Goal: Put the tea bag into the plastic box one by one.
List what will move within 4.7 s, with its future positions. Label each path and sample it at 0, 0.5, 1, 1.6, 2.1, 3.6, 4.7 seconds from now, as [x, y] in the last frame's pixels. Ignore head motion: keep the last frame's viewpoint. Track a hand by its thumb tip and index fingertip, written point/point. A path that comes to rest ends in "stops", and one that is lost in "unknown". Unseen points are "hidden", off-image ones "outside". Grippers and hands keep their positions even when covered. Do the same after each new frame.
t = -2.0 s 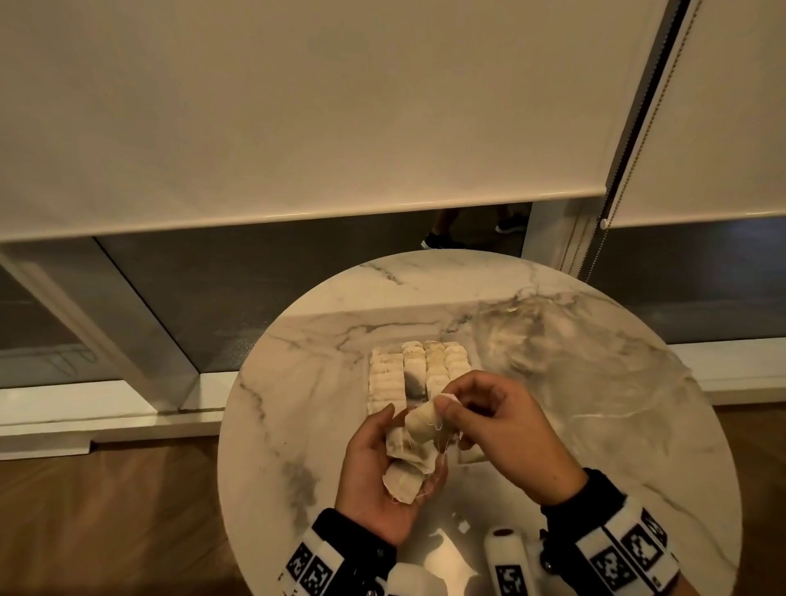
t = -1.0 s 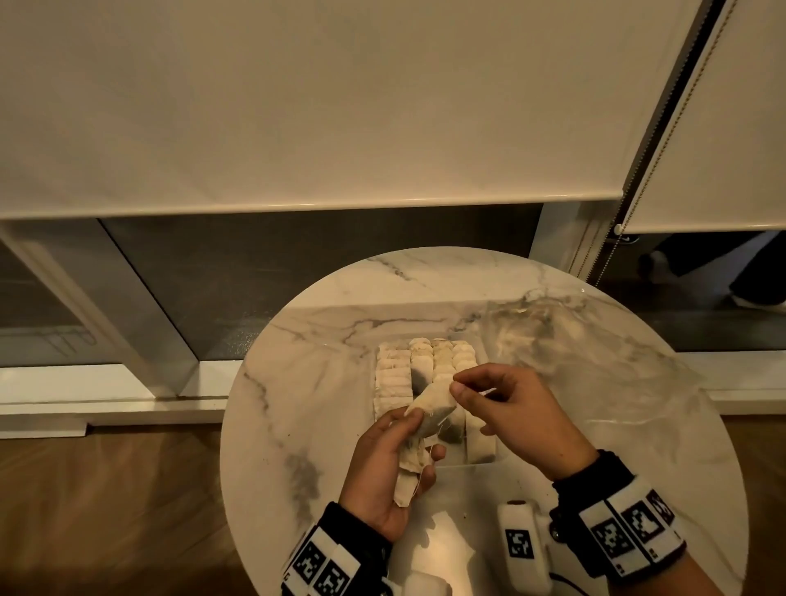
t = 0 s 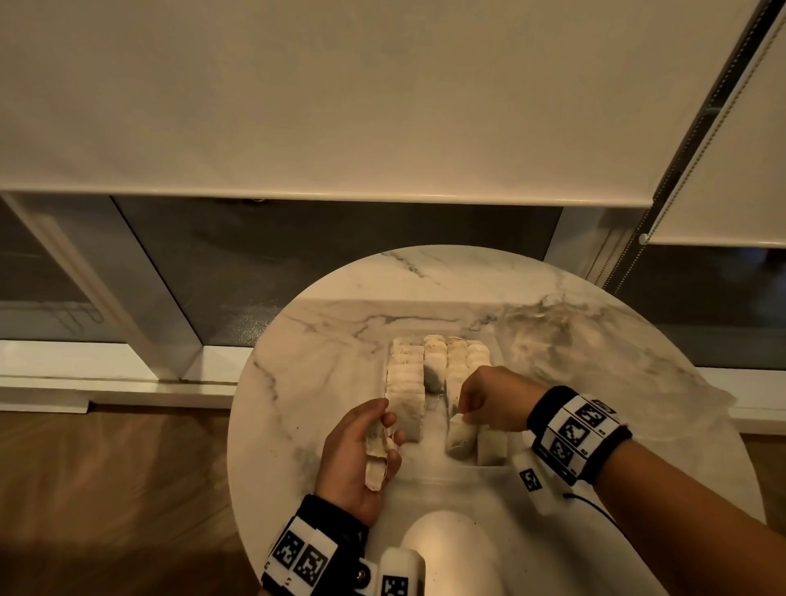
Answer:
small bunch of tea bags: [376, 458] [379, 460] [379, 457] [392, 434] [406, 442] [342, 422] [348, 435]
white tea bag: hidden hidden hidden [396, 450] [415, 439] [444, 379] [439, 376]
left hand: [389, 403]/[387, 403] [392, 407]/[392, 403] [397, 408]/[397, 408] [386, 406]/[401, 389] [416, 415]/[423, 395] [374, 412]/[360, 397] [387, 435]/[366, 412]
right hand: [465, 417]/[461, 413] [471, 394]/[454, 395] [451, 410]/[433, 410] [407, 470]/[404, 440] [429, 438]/[425, 440] [446, 363]/[450, 369] [441, 364]/[449, 364]

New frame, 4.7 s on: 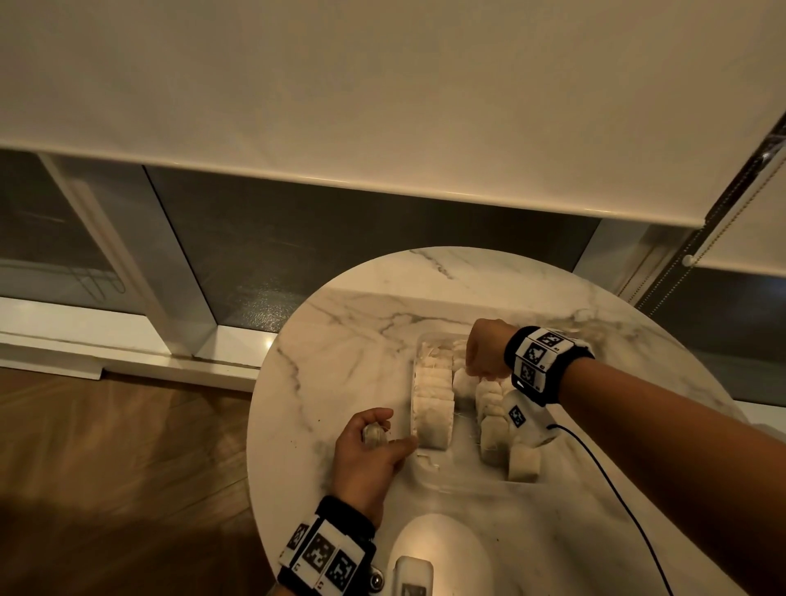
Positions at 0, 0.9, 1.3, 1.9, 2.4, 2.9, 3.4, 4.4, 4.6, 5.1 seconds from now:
small bunch of tea bags: [375, 435] [419, 421] [447, 444] hidden hidden hidden hidden hidden hidden hidden
white tea bag: [465, 382] [478, 394] [478, 394] [478, 394] [478, 394] hidden hidden hidden hidden hidden
white tea bag: hidden hidden [470, 434] [501, 427] [504, 444] [471, 391] [466, 401] hidden hidden hidden
white tea bag: hidden hidden hidden [463, 443] [411, 433] [386, 425] [383, 424] [447, 412] [469, 417] [480, 441]
left hand: [415, 439]/[394, 413] [410, 398]/[417, 379] [448, 411]/[444, 396] [475, 452]/[451, 415] [422, 438]/[415, 425] [420, 445]/[389, 407] [422, 446]/[388, 408] [443, 414]/[424, 382] [464, 420]/[453, 398] [468, 426]/[468, 422]
right hand: [471, 371]/[479, 371] [460, 427]/[454, 452] [473, 436]/[472, 444] [511, 428]/[510, 435] [503, 425]/[505, 418] [475, 390]/[475, 390] [471, 389]/[466, 390] [471, 426]/[468, 435] [484, 428]/[483, 431] [495, 436]/[496, 443]

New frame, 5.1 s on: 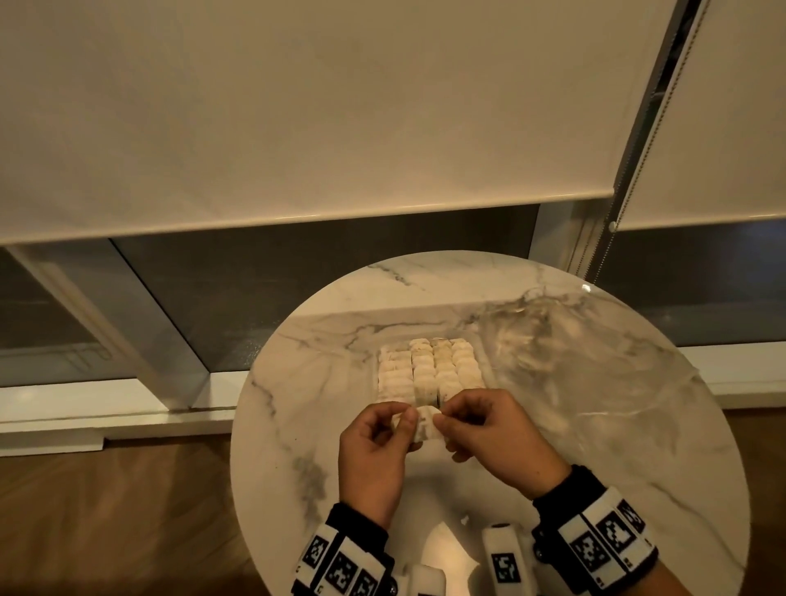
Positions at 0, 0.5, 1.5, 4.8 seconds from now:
white tea bag: [424, 424] [481, 400] [459, 437] [453, 447]
left hand: [412, 414]/[412, 410] [433, 437]/[433, 429] [471, 462]/[464, 457] unknown
right hand: [436, 417]/[436, 423] [474, 392]/[476, 397] [445, 423]/[445, 425] unknown

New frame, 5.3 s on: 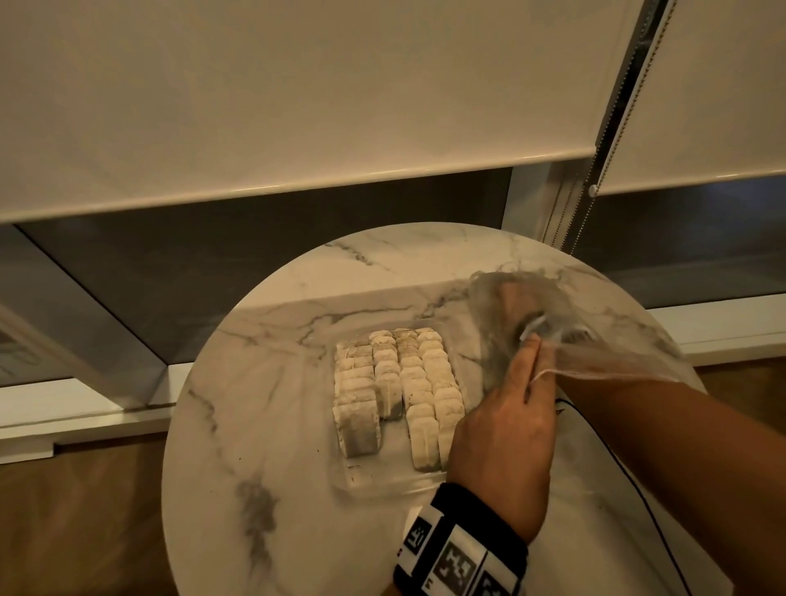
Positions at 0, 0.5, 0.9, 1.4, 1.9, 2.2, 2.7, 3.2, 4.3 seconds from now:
clear plastic bag: hidden [595, 338] [626, 358] [563, 449] stops
large tangled bunch of tea bags: hidden hidden [578, 381] [691, 337] [665, 333] [583, 351] [436, 450] [385, 460] [375, 455]

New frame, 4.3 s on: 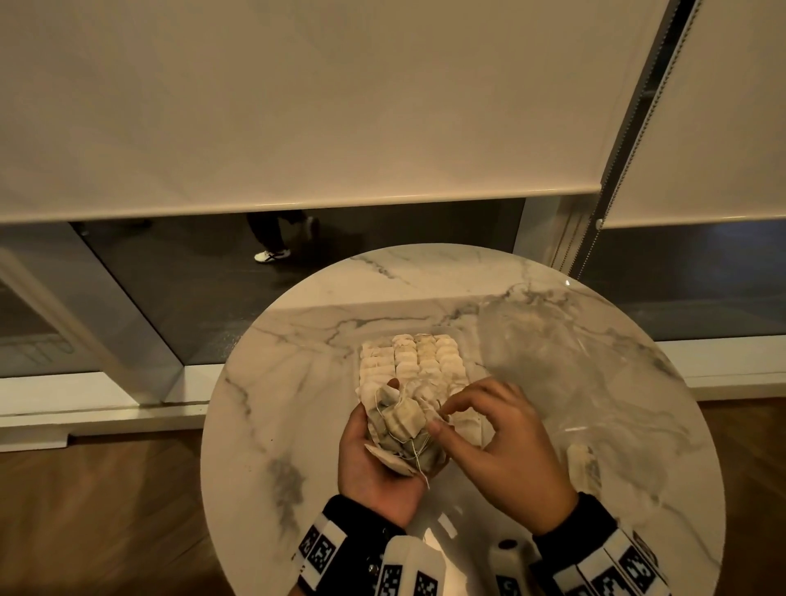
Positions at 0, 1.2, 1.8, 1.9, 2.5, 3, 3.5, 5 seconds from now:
large tangled bunch of tea bags: [404, 428] [411, 442] [425, 447] [423, 448] [418, 448] [401, 455] [400, 450] [323, 441]
white tea bag: hidden [410, 381] [419, 366] [421, 349] [412, 311] [382, 400] [393, 386] [411, 395]
left hand: [388, 387]/[417, 369] [395, 397]/[431, 391] [407, 406]/[443, 406] [410, 407]/[441, 403] [407, 408]/[435, 404] [404, 395]/[436, 389] [389, 392]/[420, 383] [326, 408]/[335, 416]
right hand: [432, 426]/[441, 422] [426, 370]/[428, 356] [416, 352]/[406, 349] [418, 337]/[408, 330] [427, 293]/[416, 280] [400, 392]/[398, 391] [395, 370]/[395, 381] [423, 385]/[423, 378]

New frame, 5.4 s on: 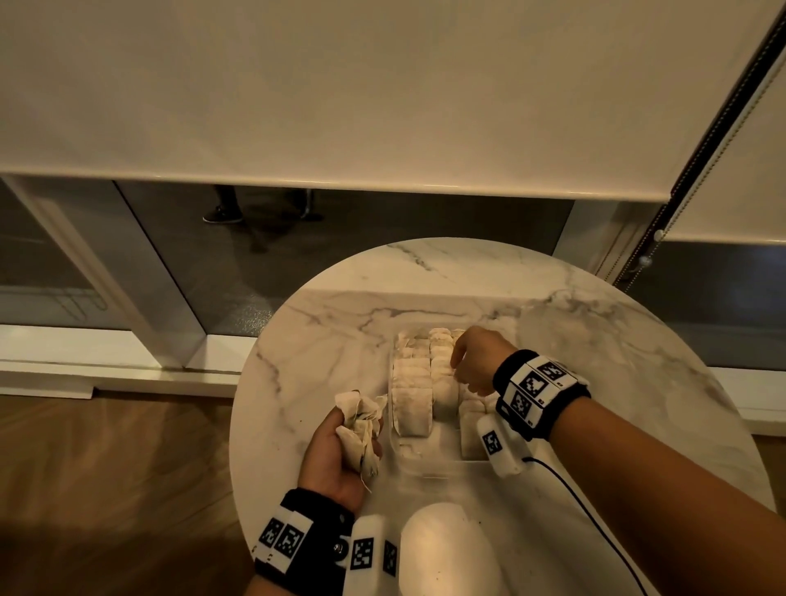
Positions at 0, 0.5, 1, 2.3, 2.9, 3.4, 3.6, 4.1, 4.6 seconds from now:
large tangled bunch of tea bags: [360, 431] [370, 427] [470, 470] [393, 440] [344, 434] stops
white tea bag: hidden hidden [477, 415] [520, 369] [418, 423] [418, 414] [416, 417] [413, 411] [410, 412]
left hand: [365, 397]/[374, 408] [374, 388]/[387, 393] [479, 405]/[505, 413] [402, 396]/[413, 387] [347, 394]/[351, 401] [344, 396]/[351, 391] [342, 397]/[348, 393] [344, 397]/[352, 403] [350, 397]/[359, 403]
right hand: [465, 371]/[459, 374] [443, 366]/[423, 368] [474, 403]/[472, 387] [541, 352]/[533, 353] [423, 413]/[416, 405] [420, 390]/[415, 388] [420, 403]/[416, 398] [423, 399]/[424, 397] [439, 420]/[417, 423]

